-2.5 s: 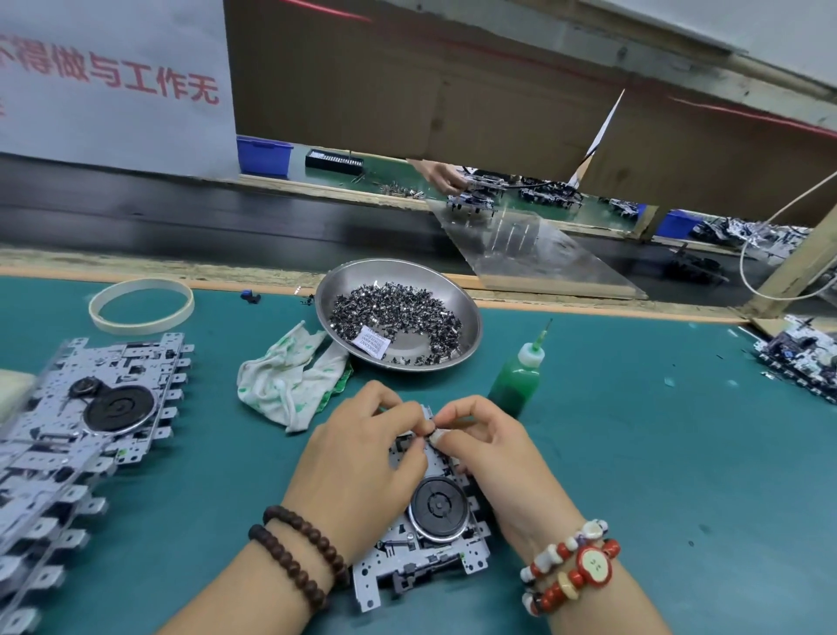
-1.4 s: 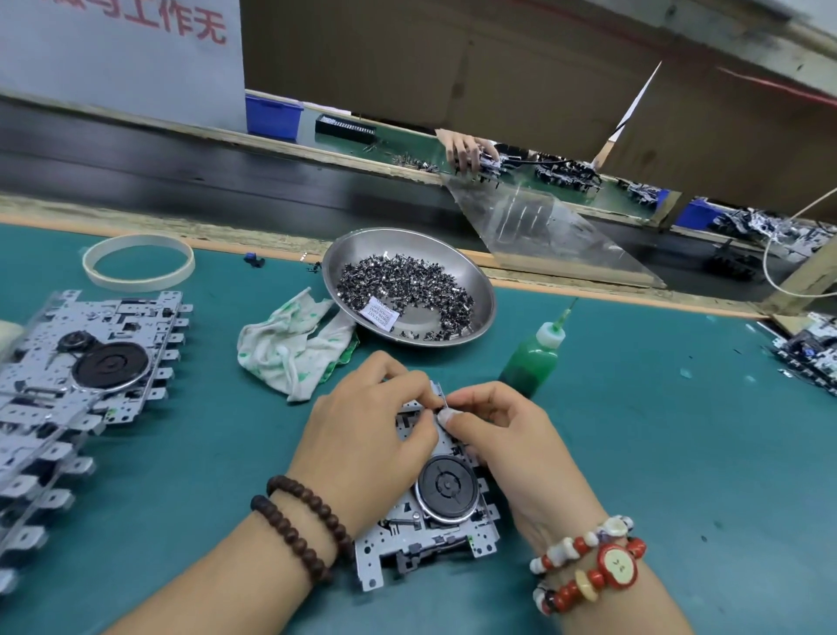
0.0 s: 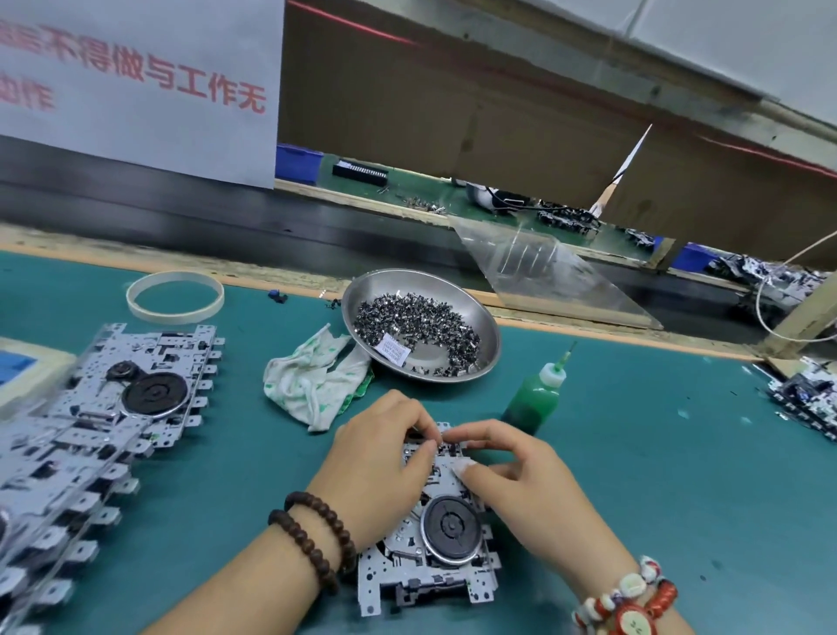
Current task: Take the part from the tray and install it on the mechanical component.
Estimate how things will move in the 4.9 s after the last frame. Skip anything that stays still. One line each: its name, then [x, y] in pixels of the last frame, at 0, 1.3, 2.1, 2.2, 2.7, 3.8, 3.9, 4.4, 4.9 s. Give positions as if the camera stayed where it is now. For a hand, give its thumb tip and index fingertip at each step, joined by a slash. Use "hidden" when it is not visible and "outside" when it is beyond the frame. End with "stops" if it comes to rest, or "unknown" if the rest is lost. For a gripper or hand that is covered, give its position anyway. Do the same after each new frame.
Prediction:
small black part: [442, 443] [454, 408] [457, 406] [456, 407] [457, 412] [454, 437] [453, 436] [448, 443] [448, 445]
left hand: [440, 432]/[445, 441] [454, 399]/[449, 420] [464, 407]/[452, 410] [460, 408]/[451, 403] [462, 398]/[448, 427] [459, 424]/[451, 439] [455, 423]/[449, 439] [448, 428]/[447, 442] [448, 435]/[447, 445]
right hand: [450, 464]/[434, 445] [469, 420]/[451, 399] [461, 421]/[450, 399] [461, 422]/[449, 403] [465, 418]/[453, 404] [448, 435]/[450, 441] [446, 439]/[447, 440] [446, 446]/[451, 446] [444, 452]/[444, 449]

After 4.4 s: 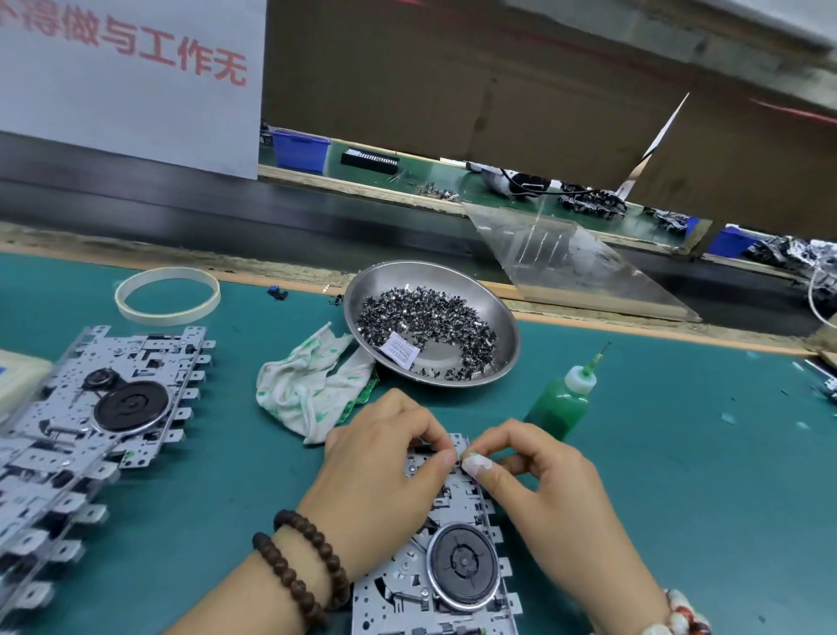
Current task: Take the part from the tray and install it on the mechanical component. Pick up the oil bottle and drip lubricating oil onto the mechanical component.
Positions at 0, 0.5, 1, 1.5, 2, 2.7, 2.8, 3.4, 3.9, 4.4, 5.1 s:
green oil bottle: [560, 406] [560, 406] [560, 406] [560, 406] [560, 406] [597, 417] [597, 436] [594, 432] [577, 440] stops
left hand: [461, 442]/[459, 459] [461, 449]/[459, 463] [461, 450]/[459, 464] [462, 449]/[466, 464] [444, 473]/[465, 483] [426, 433]/[433, 451] [422, 436]/[431, 454] [418, 443]/[431, 462] stops
right hand: [459, 461]/[464, 463] [457, 468]/[456, 466] [453, 472]/[458, 458] [456, 475]/[457, 460] [475, 471]/[475, 449] [584, 391]/[572, 379] [604, 422]/[585, 400] [621, 443]/[576, 407] [590, 443]/[563, 418] stops

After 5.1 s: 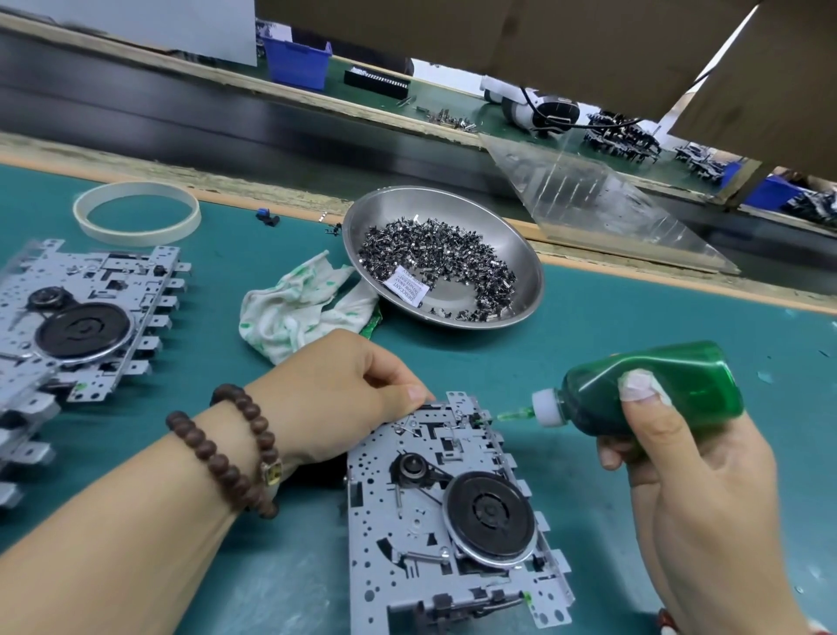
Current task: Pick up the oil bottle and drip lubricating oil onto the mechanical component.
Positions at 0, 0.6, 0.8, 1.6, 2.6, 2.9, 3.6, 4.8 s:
metal cassette mechanism with black flywheel: [449, 508] [445, 510] [445, 518] [448, 509] [449, 509] [450, 509] [437, 483] [515, 321]
green oil bottle: [641, 391] [643, 390] [673, 386] [562, 413] [553, 420] [559, 419] [567, 415] [592, 430]
left hand: [430, 388]/[440, 412] [429, 388]/[440, 414] [440, 384]/[449, 409] [445, 376]/[448, 391] [446, 376]/[448, 392] [444, 375]/[446, 392] [429, 374]/[441, 396] [486, 217]/[510, 242]
right hand: [660, 393]/[613, 371] [650, 382]/[610, 373] [661, 363]/[654, 372] [525, 404]/[514, 401] [532, 399]/[509, 398] [545, 423]/[521, 389] [593, 415]/[552, 382] [549, 455]/[576, 398]

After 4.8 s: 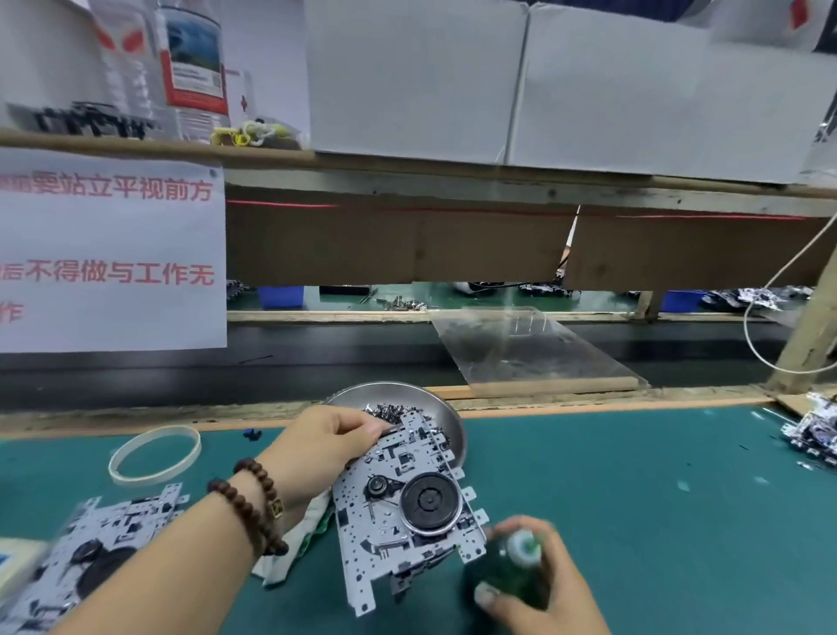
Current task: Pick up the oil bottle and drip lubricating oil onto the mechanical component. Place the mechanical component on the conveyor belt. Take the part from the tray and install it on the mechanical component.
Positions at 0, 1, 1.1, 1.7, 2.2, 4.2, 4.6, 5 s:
metal cassette mechanism with black flywheel: [405, 501] [509, 363] [511, 359] [500, 345] [476, 317] stops
metal cassette mechanism with black flywheel: [105, 550] hidden hidden hidden hidden [118, 518] [172, 432] [319, 583]
green oil bottle: [510, 576] hidden hidden hidden hidden [444, 582] stops
left hand: [384, 425]/[400, 440] [491, 308]/[484, 312] [476, 324]/[468, 330] unknown
right hand: [477, 609]/[484, 550] [536, 375]/[533, 377] [536, 367]/[533, 369] [517, 348]/[514, 349] [518, 355]/[511, 352] unknown

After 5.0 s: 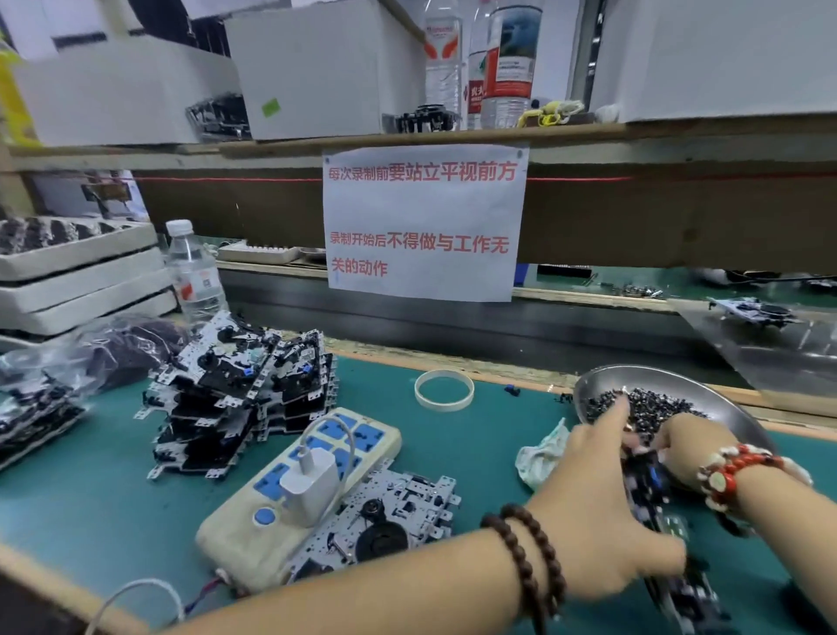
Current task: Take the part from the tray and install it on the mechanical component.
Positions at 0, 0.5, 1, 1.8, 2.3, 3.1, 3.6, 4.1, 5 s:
metal cassette mechanism with black flywheel: [667, 537] outside outside [665, 630] [721, 582] outside outside outside outside
small black part: hidden hidden [729, 560] outside outside [749, 608] [800, 597] [755, 609] [702, 587]
left hand: [677, 535]/[627, 386] [695, 576]/[655, 481] [685, 571]/[672, 505] [706, 600]/[648, 509] [702, 567]/[708, 540] outside outside [614, 561]/[595, 522] [668, 539]/[681, 539]

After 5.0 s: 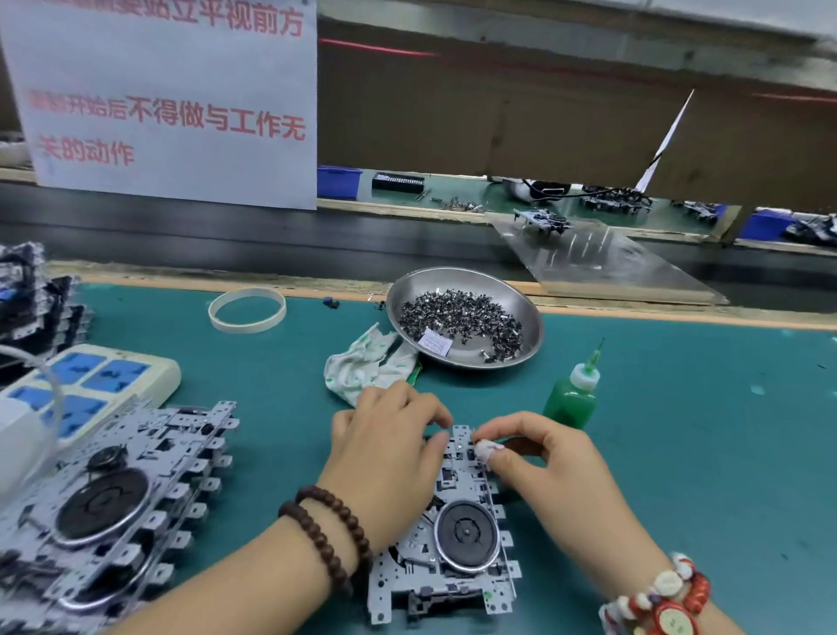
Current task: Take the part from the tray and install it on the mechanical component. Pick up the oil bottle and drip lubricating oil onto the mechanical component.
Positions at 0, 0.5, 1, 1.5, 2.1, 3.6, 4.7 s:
metal cassette mechanism with black flywheel: [439, 526] [439, 526] [439, 526] [439, 526] [439, 526] [487, 530] [492, 524]
green oil bottle: [572, 401] [572, 401] [572, 401] [572, 401] [572, 401] [606, 379] [600, 408]
left hand: [449, 410]/[461, 408] [464, 427]/[465, 436] [463, 431]/[460, 443] [463, 432]/[461, 442] [462, 440]/[462, 449] [485, 435]/[484, 440] [469, 439]/[478, 450]
right hand: [469, 446]/[466, 437] [461, 452]/[460, 444] [460, 448]/[459, 446] [461, 452]/[460, 453] [465, 457]/[461, 448] [616, 389]/[604, 371] [593, 404]/[581, 397]

